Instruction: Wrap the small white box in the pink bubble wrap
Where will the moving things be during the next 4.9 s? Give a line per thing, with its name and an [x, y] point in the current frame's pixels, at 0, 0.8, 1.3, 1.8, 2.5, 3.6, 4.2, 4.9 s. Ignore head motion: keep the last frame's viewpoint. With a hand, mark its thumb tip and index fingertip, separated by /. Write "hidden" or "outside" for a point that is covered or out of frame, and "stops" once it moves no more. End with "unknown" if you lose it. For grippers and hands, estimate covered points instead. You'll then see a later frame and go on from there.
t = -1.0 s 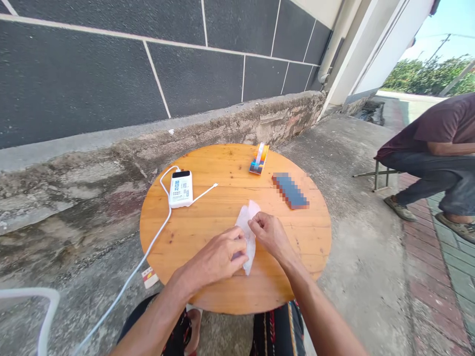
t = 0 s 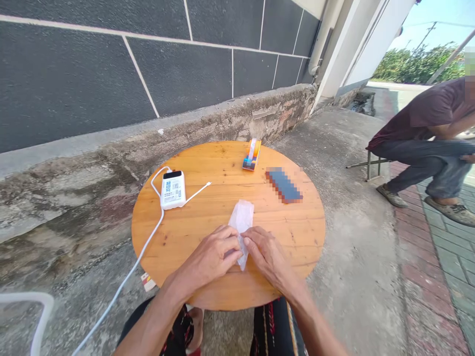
pink bubble wrap sheet: [241, 229] [235, 228] [235, 228] [234, 226] [235, 231] [233, 228] [234, 234] [232, 233]
left hand: [238, 249]/[239, 259] [240, 249]/[244, 254] [238, 248]/[239, 258] [238, 243]/[240, 245] [233, 229]/[232, 243] [228, 240]/[232, 236] [230, 216]/[227, 227] [226, 222]/[223, 225]
right hand: [246, 238]/[240, 245] [242, 241]/[238, 251] [239, 266]/[238, 244] [240, 261]/[235, 241] [237, 241]/[245, 245] [227, 261]/[232, 239] [230, 260]/[235, 241] [231, 256]/[236, 237]

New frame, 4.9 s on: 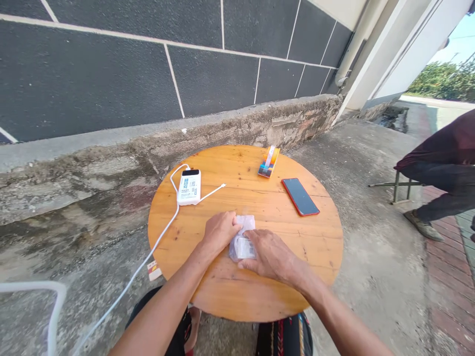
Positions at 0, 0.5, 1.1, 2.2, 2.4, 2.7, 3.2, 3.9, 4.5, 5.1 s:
pink bubble wrap sheet: [243, 239] [243, 239] [245, 232] [236, 257] stops
small white box with red logo: [243, 248] [245, 243] [246, 233] [237, 257] stops
left hand: [237, 226]/[234, 229] [237, 227]/[231, 230] [232, 236]/[233, 223] [230, 269]/[234, 252] [232, 269]/[233, 254] stops
right hand: [240, 263]/[246, 244] [238, 251]/[246, 242] [239, 233]/[244, 227] [244, 277]/[245, 246] [244, 269]/[242, 246] [250, 261]/[247, 242] [246, 240]/[243, 243] [236, 236]/[235, 230] [236, 231]/[235, 230] [237, 237]/[238, 238]

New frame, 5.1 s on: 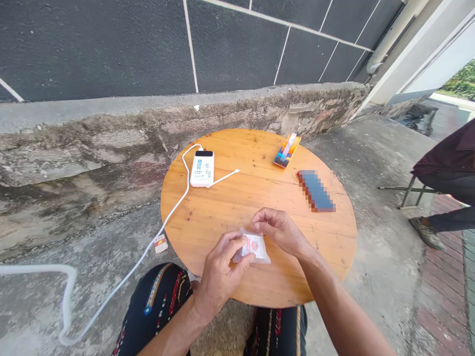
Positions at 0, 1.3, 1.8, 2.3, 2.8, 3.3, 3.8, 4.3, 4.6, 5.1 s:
pink bubble wrap sheet: [255, 247] [255, 246] [255, 247] [264, 223] stops
small white box with red logo: [253, 247] [255, 246] [256, 247] [265, 223] stops
left hand: [248, 254]/[250, 244] [250, 253]/[251, 239] [247, 259]/[256, 224] [255, 231]/[262, 203] [258, 235]/[264, 208] [254, 234]/[256, 204] [253, 232]/[255, 207] [253, 232]/[260, 210] [252, 233]/[264, 215] [251, 234]/[261, 215]
right hand: [255, 225]/[255, 227] [269, 268]/[273, 231] [259, 263]/[262, 224] [267, 235]/[274, 206] [267, 234]/[274, 208] stops

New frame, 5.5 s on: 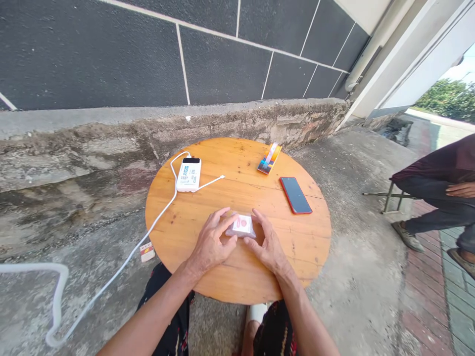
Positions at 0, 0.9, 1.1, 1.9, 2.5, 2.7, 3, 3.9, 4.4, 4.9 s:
right hand: [247, 238]/[255, 212] [260, 230]/[258, 211] [265, 224]/[261, 210] [267, 224]/[263, 210] [267, 224]/[262, 212] [267, 223]/[263, 212] [265, 225]/[260, 212] [262, 225]/[258, 217] [256, 227]/[253, 222] [247, 225]/[244, 226]

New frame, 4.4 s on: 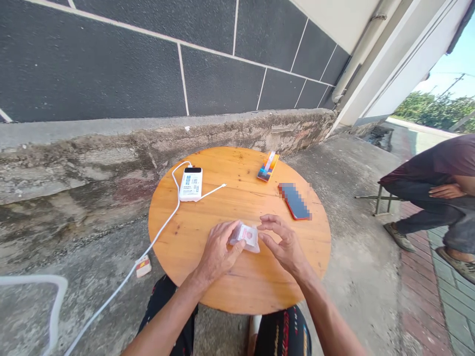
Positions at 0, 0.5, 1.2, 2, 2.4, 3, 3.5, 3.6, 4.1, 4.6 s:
pink bubble wrap sheet: [247, 237] [244, 236] [246, 240] [251, 227] [254, 223] [255, 225] [254, 224] [253, 232] [257, 230] [256, 220]
left hand: [242, 241]/[242, 222] [242, 239]/[244, 225] [240, 244]/[243, 223] [238, 248]/[248, 230] [240, 250]/[250, 240] [239, 249]/[250, 241] [241, 249]/[251, 240] [241, 248]/[251, 240] [244, 249]/[250, 238] [245, 248]/[255, 240]
right hand: [262, 234]/[259, 230] [253, 233]/[249, 234] [256, 221]/[254, 225] [264, 194]/[263, 198] [270, 183]/[267, 187] [259, 191]/[261, 189] [266, 193]/[254, 192] [261, 210]/[247, 212] [293, 239]/[287, 242] [248, 236]/[244, 238]

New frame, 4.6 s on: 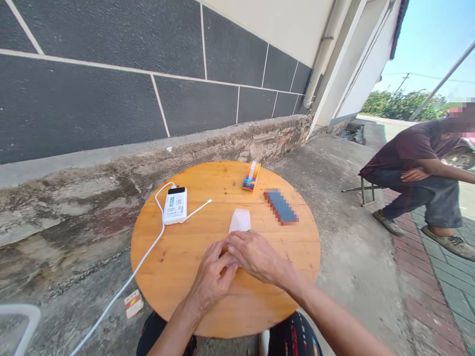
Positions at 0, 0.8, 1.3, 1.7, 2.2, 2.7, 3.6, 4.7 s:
pink bubble wrap sheet: [240, 231] [248, 238] [241, 243] [245, 244] [242, 268] [233, 264] [234, 264] [232, 260]
small white box with red logo: [240, 253] [240, 253] [240, 253] [240, 253] [240, 253] [240, 253] [240, 253] [289, 245]
left hand: [233, 262]/[242, 252] [240, 240]/[236, 232] [219, 244]/[224, 228] [228, 260]/[240, 245] [232, 298]/[235, 302] [225, 234]/[238, 220] [228, 272]/[231, 229] [228, 272]/[234, 230]
right hand: [233, 250]/[230, 252] [258, 253]/[254, 244] [263, 249]/[258, 251] [270, 244]/[260, 240] [268, 246]/[261, 239] [265, 250]/[260, 234] [258, 239]/[254, 222] [292, 254]/[289, 241]

